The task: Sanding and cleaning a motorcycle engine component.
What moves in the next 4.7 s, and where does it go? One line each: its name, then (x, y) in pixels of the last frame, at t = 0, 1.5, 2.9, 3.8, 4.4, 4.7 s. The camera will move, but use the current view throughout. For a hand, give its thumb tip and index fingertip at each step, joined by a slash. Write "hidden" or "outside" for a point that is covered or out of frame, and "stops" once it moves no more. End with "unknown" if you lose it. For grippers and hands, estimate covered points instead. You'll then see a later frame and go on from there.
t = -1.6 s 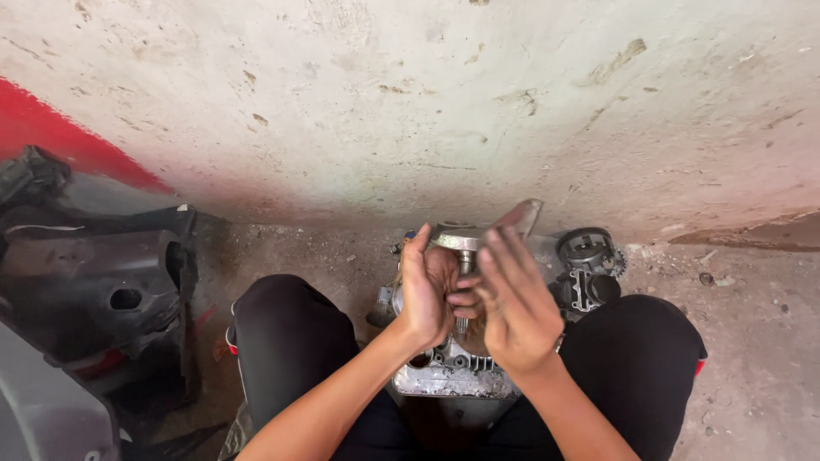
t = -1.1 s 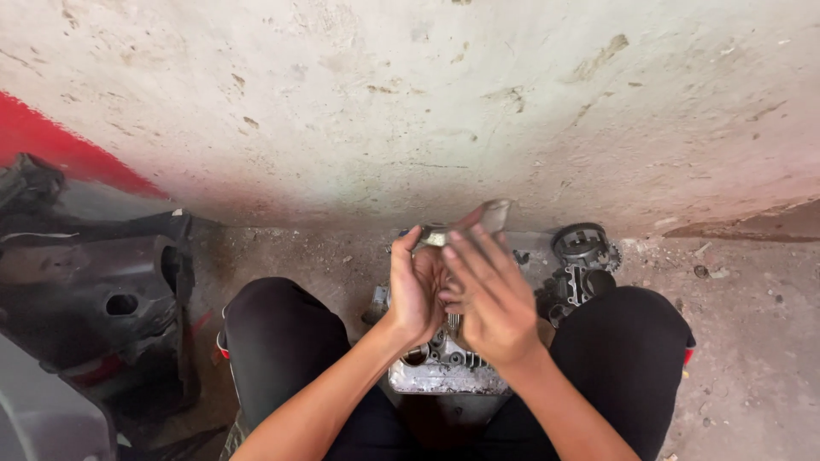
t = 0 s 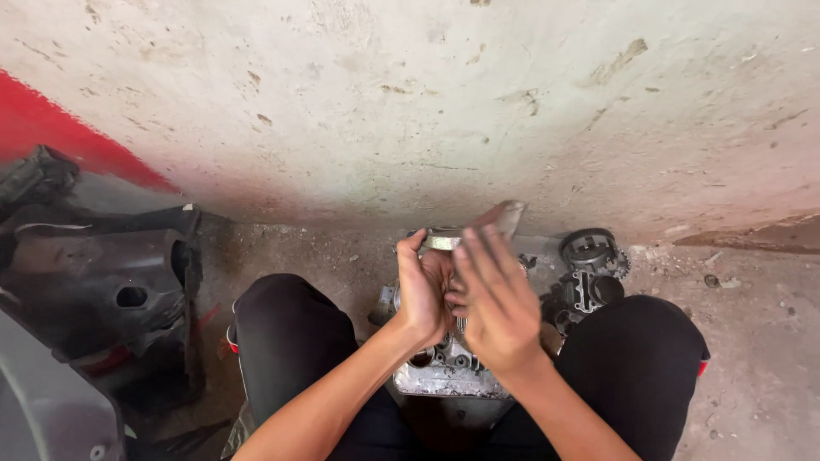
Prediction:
steel crankshaft half: (448, 247) (461, 258) (481, 243) (447, 246) (476, 259) (472, 257)
piece of sandpaper: (501, 222) (506, 217) (463, 233) (493, 224) (513, 235) (518, 239)
left hand: (413, 230)/(466, 265) (418, 232)/(479, 256) (410, 233)/(468, 229) (422, 230)/(472, 262) (439, 230)/(482, 273) (431, 234)/(477, 274)
right hand: (480, 270)/(471, 240) (496, 270)/(497, 238) (446, 287)/(432, 260) (469, 276)/(454, 256) (522, 257)/(522, 232) (519, 258)/(525, 249)

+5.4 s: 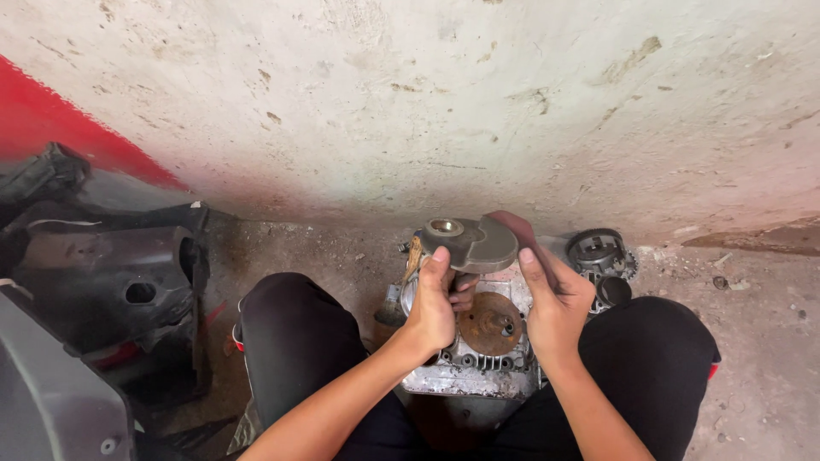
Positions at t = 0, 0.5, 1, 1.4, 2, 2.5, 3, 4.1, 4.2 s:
steel crankshaft half: (470, 251) (472, 256) (470, 255) (497, 238) (463, 257) (494, 237) (464, 256) (457, 248) (445, 253)
piece of sandpaper: (519, 236) (531, 237) (499, 216) (463, 232) (503, 213) (454, 235) (490, 228) (501, 221) (465, 222)
left hand: (437, 245)/(470, 274) (430, 227)/(472, 270) (429, 229)/(483, 261) (426, 232)/(474, 261) (421, 232)/(479, 255) (416, 236)/(477, 244) (429, 229)/(476, 263) (416, 225)/(463, 261) (423, 228)/(465, 259)
right hand: (527, 257)/(524, 241) (553, 246)/(551, 229) (513, 256)/(520, 221) (467, 283)/(463, 251) (499, 259)/(510, 224) (467, 282)/(455, 254) (489, 278)/(487, 255) (492, 273)/(488, 248) (467, 273)/(463, 245)

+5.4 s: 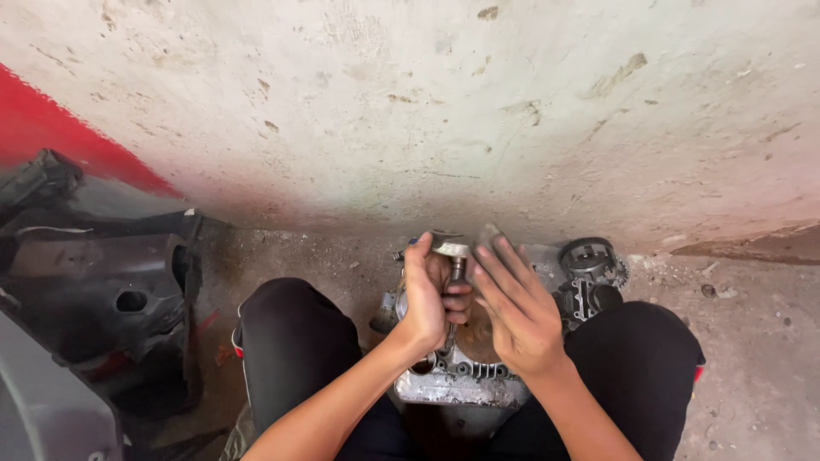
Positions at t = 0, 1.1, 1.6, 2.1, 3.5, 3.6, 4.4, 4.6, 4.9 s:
steel crankshaft half: (457, 259) (456, 262) (451, 256) (449, 262) (439, 260) (438, 254) (460, 262) (450, 255) (453, 261)
piece of sandpaper: (487, 239) (481, 228) (477, 221) (474, 224) (459, 220) (463, 225) (485, 222) (472, 237) (478, 233)
right hand: (480, 288)/(472, 263) (480, 288)/(475, 256) (476, 279)/(466, 253) (469, 284)/(464, 255) (467, 277)/(455, 246) (469, 280)/(449, 248) (484, 276)/(481, 242) (484, 286)/(468, 261) (485, 286)/(472, 259)

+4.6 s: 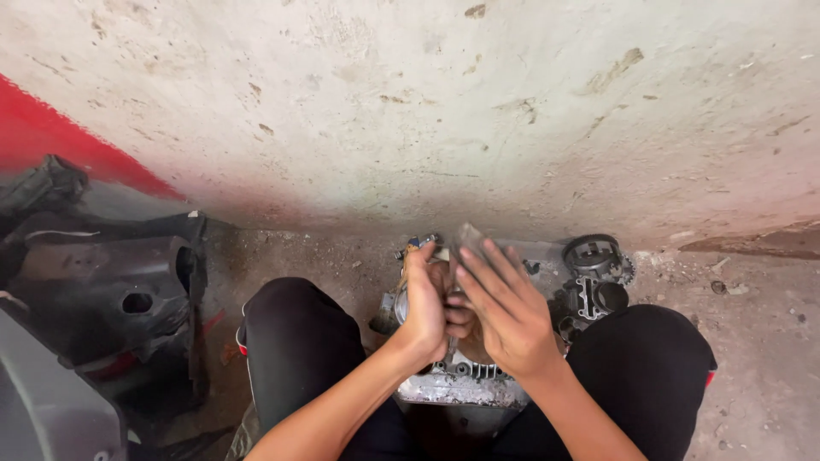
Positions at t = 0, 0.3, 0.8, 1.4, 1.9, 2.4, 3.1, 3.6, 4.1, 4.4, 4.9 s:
steel crankshaft half: (447, 259) (450, 264) (447, 266) (459, 269) (449, 267) (445, 262) (450, 262) (448, 278) (450, 264) (461, 272) (449, 268)
left hand: (424, 243)/(458, 282) (419, 241)/(463, 275) (409, 244)/(456, 279) (434, 241)/(464, 288) (419, 233)/(456, 279) (409, 232)/(454, 284) (430, 236)/(453, 281) (432, 243)/(471, 273) (419, 236)/(456, 276) (435, 243)/(460, 291) (426, 237)/(457, 293)
right hand: (480, 291)/(463, 266) (481, 291)/(467, 264) (471, 299)/(463, 273) (484, 292)/(473, 263) (478, 280)/(461, 259) (489, 292)/(470, 273) (484, 283)/(462, 260) (469, 285)/(451, 259) (487, 290)/(468, 264) (498, 286)/(475, 262) (473, 288)/(459, 260)

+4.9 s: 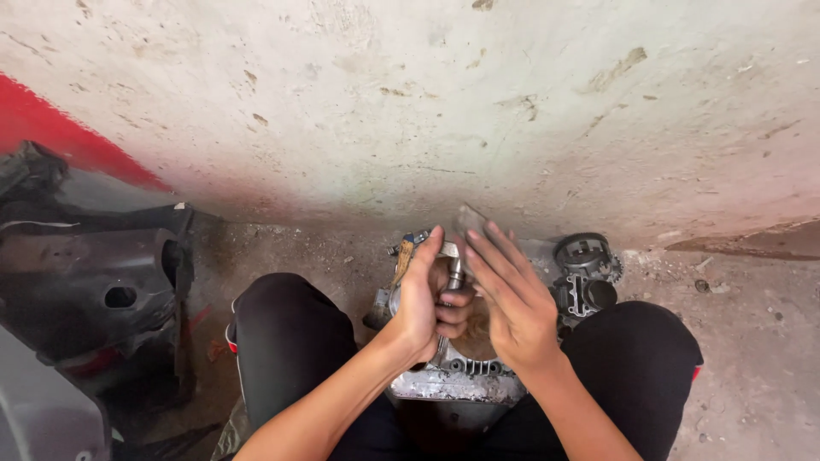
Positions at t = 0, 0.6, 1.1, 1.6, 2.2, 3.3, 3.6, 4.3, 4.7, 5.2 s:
steel crankshaft half: (454, 260) (467, 283) (469, 266) (464, 262) (462, 265) (443, 251) (438, 245) (461, 262) (465, 262) (442, 253)
piece of sandpaper: (470, 223) (464, 226) (482, 232) (471, 228) (472, 221) (476, 229) (473, 248) (536, 244) (551, 243) (464, 241)
left hand: (431, 228)/(461, 285) (451, 239)/(468, 288) (451, 237)/(471, 286) (444, 230)/(458, 283) (441, 231)/(466, 284) (415, 220)/(458, 270) (405, 218)/(440, 266) (432, 229)/(459, 279) (437, 234)/(463, 280) (420, 225)/(441, 274)
right hand: (479, 280)/(467, 251) (476, 280)/(470, 252) (489, 279)/(488, 251) (476, 280)/(475, 251) (498, 273)/(480, 243) (458, 296)/(473, 240) (458, 312)/(469, 253) (530, 269)/(542, 241) (538, 265)/(557, 232) (484, 285)/(463, 259)

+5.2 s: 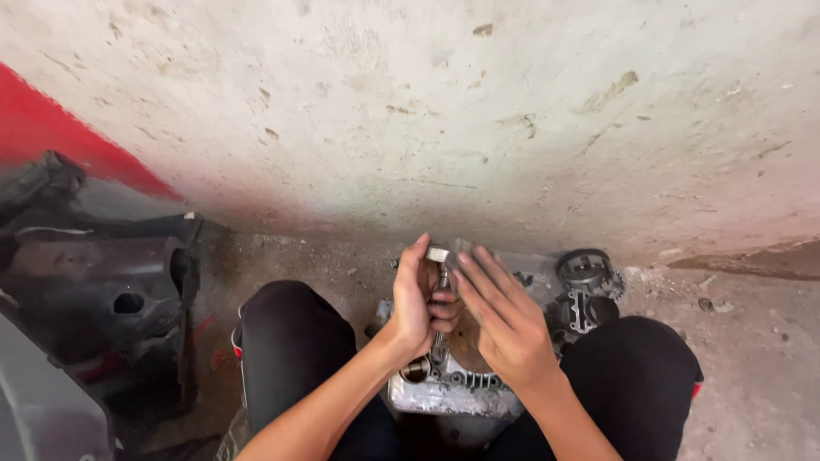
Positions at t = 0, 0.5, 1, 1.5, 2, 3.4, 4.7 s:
steel crankshaft half: (441, 264) (454, 269) (438, 258) (459, 287) (457, 276) (445, 264) (455, 272)
piece of sandpaper: (461, 252) (466, 231) (474, 252) (449, 244) (497, 268) (478, 245) (474, 238)
left hand: (420, 236)/(440, 284) (432, 239)/(452, 288) (406, 229)/(440, 274) (435, 255)/(444, 305) (431, 245)/(461, 294) (414, 237)/(450, 280) (431, 244)/(456, 296)
right hand: (481, 295)/(460, 270) (497, 280)/(471, 249) (494, 289)/(470, 256) (487, 287)/(461, 261) (498, 291)/(512, 300) (496, 293)/(467, 264) (487, 292)/(466, 260)

